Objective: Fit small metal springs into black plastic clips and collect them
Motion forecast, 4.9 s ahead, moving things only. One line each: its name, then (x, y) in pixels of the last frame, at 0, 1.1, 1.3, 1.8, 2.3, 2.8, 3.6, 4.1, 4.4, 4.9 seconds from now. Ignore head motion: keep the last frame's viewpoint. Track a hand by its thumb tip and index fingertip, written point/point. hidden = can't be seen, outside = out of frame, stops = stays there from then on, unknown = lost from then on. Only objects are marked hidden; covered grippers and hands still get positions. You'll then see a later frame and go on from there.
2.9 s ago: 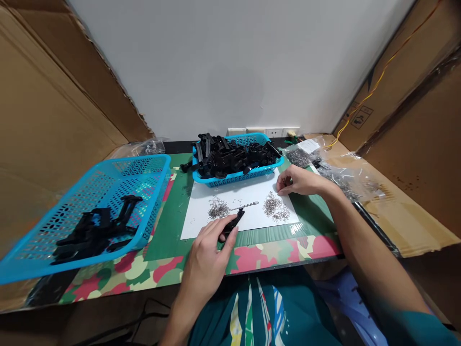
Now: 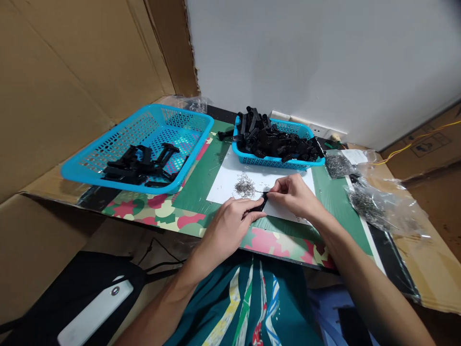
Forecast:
thin metal pick tool: (260, 192) (260, 192) (260, 192) (260, 192) (260, 192) (260, 192) (280, 177) (275, 179) stops
right hand: (268, 196)/(272, 201) (272, 190)/(270, 194) (273, 191)/(269, 195) (272, 195)/(272, 200) (271, 195)/(270, 201) (269, 195)/(266, 199) (282, 184)/(277, 183) (268, 188)/(269, 190) stops

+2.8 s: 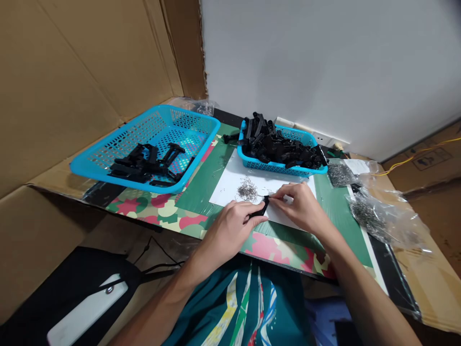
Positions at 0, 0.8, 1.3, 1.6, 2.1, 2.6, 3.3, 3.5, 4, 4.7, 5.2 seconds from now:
thin metal pick tool: (261, 195) (286, 181) (280, 183) (279, 186) (280, 186) (278, 186) (277, 182) (283, 188) (278, 187) (278, 194) (280, 189)
right hand: (273, 199)/(269, 203) (286, 189)/(280, 188) (272, 193)/(273, 195) (275, 193)/(274, 196) (274, 194)/(274, 198) (274, 195)/(272, 201) (274, 192)/(272, 195) (274, 190)/(274, 192) (280, 191)/(277, 197) (274, 197)/(274, 203) (274, 201)/(273, 207)

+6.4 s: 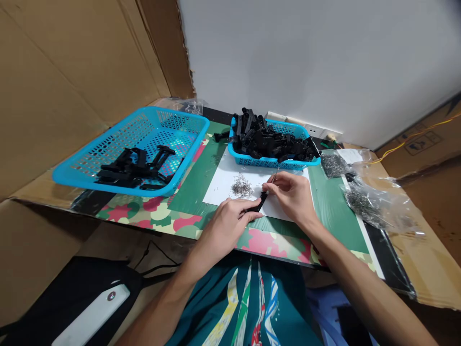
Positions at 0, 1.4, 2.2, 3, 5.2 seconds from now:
black plastic clip: (257, 205) (249, 192) (277, 134) hidden hidden
left hand: (259, 211)/(266, 202) (247, 200)/(249, 186) (210, 195)/(220, 200) (170, 151)/(161, 149) unknown
right hand: (264, 184)/(267, 187) (267, 188)/(263, 179) (273, 131)/(273, 135) (283, 179)/(275, 182) (287, 179)/(286, 185)

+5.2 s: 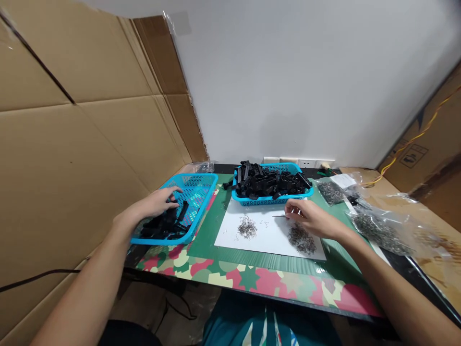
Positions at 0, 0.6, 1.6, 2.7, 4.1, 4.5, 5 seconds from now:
black plastic clip: hidden (158, 184) (261, 227) (271, 239) (269, 236) stops
right hand: (287, 213)/(288, 219) (280, 217)/(281, 221) (267, 238)/(268, 239) (285, 234)/(285, 240) (281, 231)/(284, 238) (280, 231)/(283, 237) (292, 215)/(291, 218)

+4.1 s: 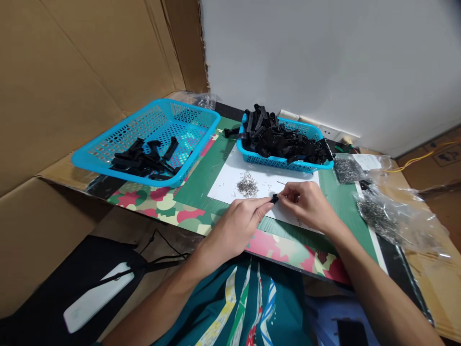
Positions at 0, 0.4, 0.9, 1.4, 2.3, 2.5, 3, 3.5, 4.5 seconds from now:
black plastic clip: (271, 201) (271, 201) (267, 199) (266, 204) (266, 202) (259, 196) (248, 182) (252, 186) (255, 186)
left hand: (273, 203)/(275, 215) (271, 202)/(276, 208) (272, 206)/(280, 198) (271, 209)/(277, 194) (271, 206)/(277, 195) (265, 201)/(270, 189) (254, 195)/(257, 192) (257, 196)/(260, 198) (260, 197)/(262, 199)
right hand: (281, 198)/(283, 204) (282, 197)/(283, 204) (295, 184)/(292, 186) (285, 179)/(286, 185) (280, 184)/(281, 188) (287, 182)/(280, 177) (273, 181)/(270, 183) (271, 183)/(268, 186) (273, 182)/(271, 184)

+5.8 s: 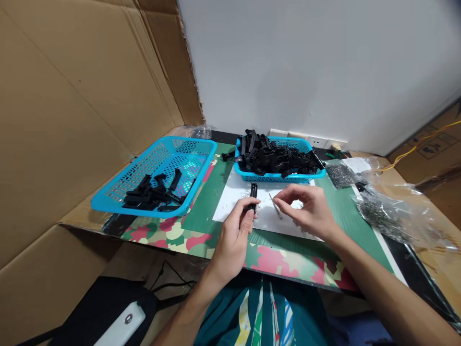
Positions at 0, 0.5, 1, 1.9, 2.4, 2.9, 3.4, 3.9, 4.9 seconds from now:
black plastic clip: (253, 198) (260, 202) (261, 202) (262, 204) (263, 213) (265, 215) (278, 225) (275, 217) (262, 222)
thin metal pick tool: (275, 207) (275, 207) (275, 207) (275, 207) (275, 207) (275, 207) (276, 201) (290, 180) (274, 205)
left hand: (252, 210)/(258, 204) (260, 215)/(257, 193) (260, 216)/(258, 193) (264, 220)/(259, 195) (258, 212)/(255, 211) (263, 219)/(261, 215) (272, 230)/(272, 227) (268, 224)/(268, 220) (264, 224)/(265, 225)
right hand: (273, 202)/(274, 207) (270, 215)/(266, 222) (269, 216)/(267, 220) (269, 218)/(266, 225) (269, 216)/(264, 218) (276, 209)/(272, 214) (274, 205)/(281, 210) (286, 193)/(287, 193) (271, 211)/(272, 211)

